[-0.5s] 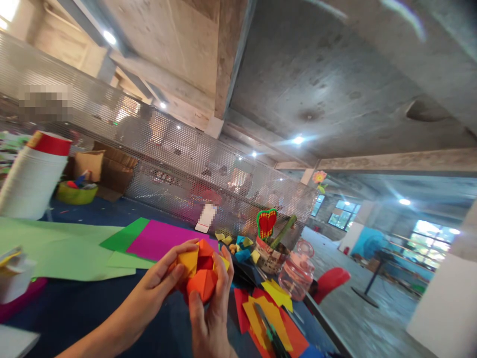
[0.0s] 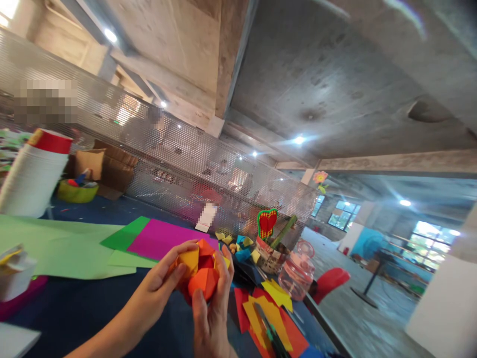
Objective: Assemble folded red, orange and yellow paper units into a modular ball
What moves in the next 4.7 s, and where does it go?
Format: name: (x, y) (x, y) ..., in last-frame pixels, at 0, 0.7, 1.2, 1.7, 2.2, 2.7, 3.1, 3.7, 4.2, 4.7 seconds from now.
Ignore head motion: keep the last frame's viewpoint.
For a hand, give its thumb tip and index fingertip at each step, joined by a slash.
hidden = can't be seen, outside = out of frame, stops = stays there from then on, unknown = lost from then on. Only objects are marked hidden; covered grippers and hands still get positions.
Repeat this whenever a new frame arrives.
red, orange and yellow modular paper ball: (199, 271) (194, 272) (191, 288) (192, 295) stops
left hand: (191, 258)/(198, 248) (200, 291)/(191, 252) (182, 314)/(200, 265) (178, 323)/(201, 273) (184, 310)/(195, 280) (187, 307)/(197, 282) (184, 309)/(200, 280) (186, 312)/(200, 269) (184, 312)/(200, 270) (185, 312)/(203, 273)
right hand: (201, 294)/(214, 264) (178, 306)/(215, 264) (211, 267)/(205, 254) (209, 270)/(203, 258) (218, 267)/(209, 259) (221, 268)/(210, 257) (218, 269)/(209, 253) (217, 270)/(211, 253) (217, 272)/(209, 254) (215, 271)/(208, 256)

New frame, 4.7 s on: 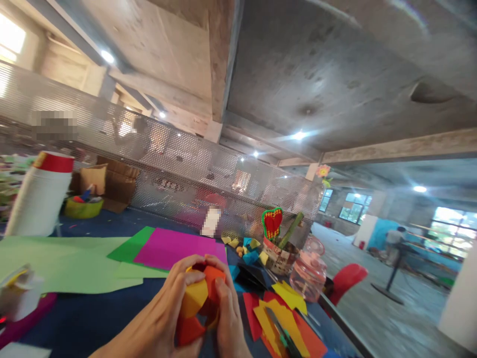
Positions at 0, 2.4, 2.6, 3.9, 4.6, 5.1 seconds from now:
red, orange and yellow modular paper ball: (198, 302) (200, 282) (204, 278) (199, 293) stops
left hand: (190, 321)/(206, 279) (198, 296)/(198, 254) (196, 291)/(186, 245) (200, 294)/(197, 255) (196, 284)/(198, 263) (192, 284)/(198, 269)
right hand: (219, 277)/(211, 261) (221, 265)/(213, 255) (214, 276)/(225, 250) (211, 274)/(207, 259) (206, 277)/(208, 260) (207, 276)/(209, 260)

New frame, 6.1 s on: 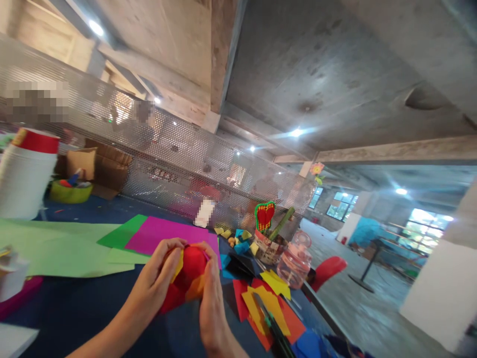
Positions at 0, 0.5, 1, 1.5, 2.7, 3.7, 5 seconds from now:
red, orange and yellow modular paper ball: (185, 276) (179, 267) (191, 264) (188, 268) (187, 262) (187, 264) (190, 277)
left hand: (183, 248)/(184, 249) (171, 244)/(180, 247) (189, 253)/(187, 237) (188, 253)/(186, 243) (179, 247)/(186, 249) (183, 248)/(190, 249) (193, 260)/(186, 247)
right hand: (212, 267)/(204, 247) (162, 293)/(204, 242) (166, 301)/(214, 240) (168, 296)/(206, 241) (211, 269)/(219, 235) (219, 254)/(212, 235) (215, 263)/(203, 246)

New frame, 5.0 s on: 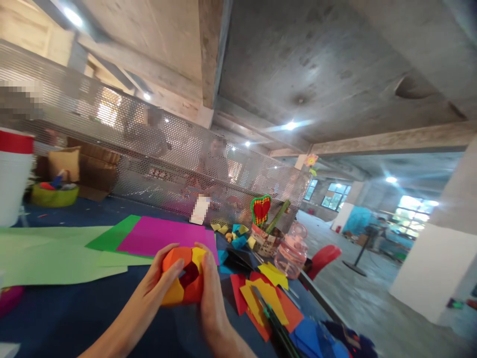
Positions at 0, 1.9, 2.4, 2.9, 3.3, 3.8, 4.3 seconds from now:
red, orange and yellow modular paper ball: (183, 275) (181, 283) (177, 277) (178, 266) (190, 257) (183, 265) (185, 272)
left hand: (186, 258)/(179, 245) (180, 252)/(183, 248) (178, 245)/(180, 246) (170, 250)/(170, 232) (156, 239)/(161, 224) (174, 253)/(176, 232) (180, 271)/(179, 236)

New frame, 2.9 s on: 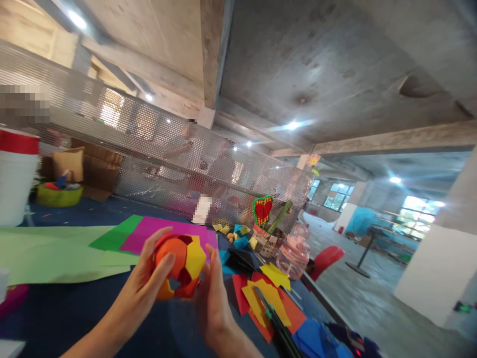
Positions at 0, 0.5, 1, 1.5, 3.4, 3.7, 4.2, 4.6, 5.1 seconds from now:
red, orange and yellow modular paper ball: (180, 266) (192, 258) (185, 266) (187, 273) (179, 258) (177, 253) (187, 257) (188, 268) (184, 277)
left hand: (172, 250)/(172, 233) (158, 240)/(163, 224) (176, 253)/(178, 233) (182, 272)/(181, 237) (170, 244)/(175, 229) (167, 242)/(169, 225) (173, 254)/(175, 228) (179, 270)/(186, 241) (185, 276)/(190, 252)

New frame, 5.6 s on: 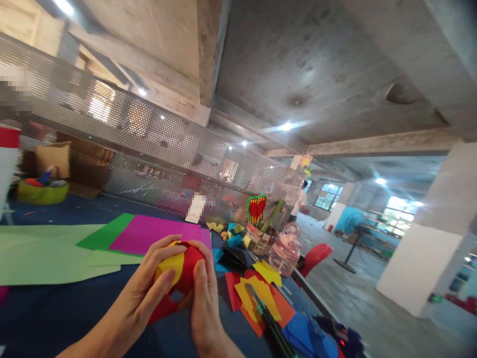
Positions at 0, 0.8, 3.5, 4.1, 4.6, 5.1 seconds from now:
red, orange and yellow modular paper ball: (179, 277) (176, 278) (190, 262) (184, 266) (177, 269) (170, 271)
left hand: (173, 264)/(185, 250) (173, 267)/(184, 251) (179, 256)/(177, 271) (179, 262)/(162, 295) (169, 246)/(168, 257) (177, 271)/(183, 237)

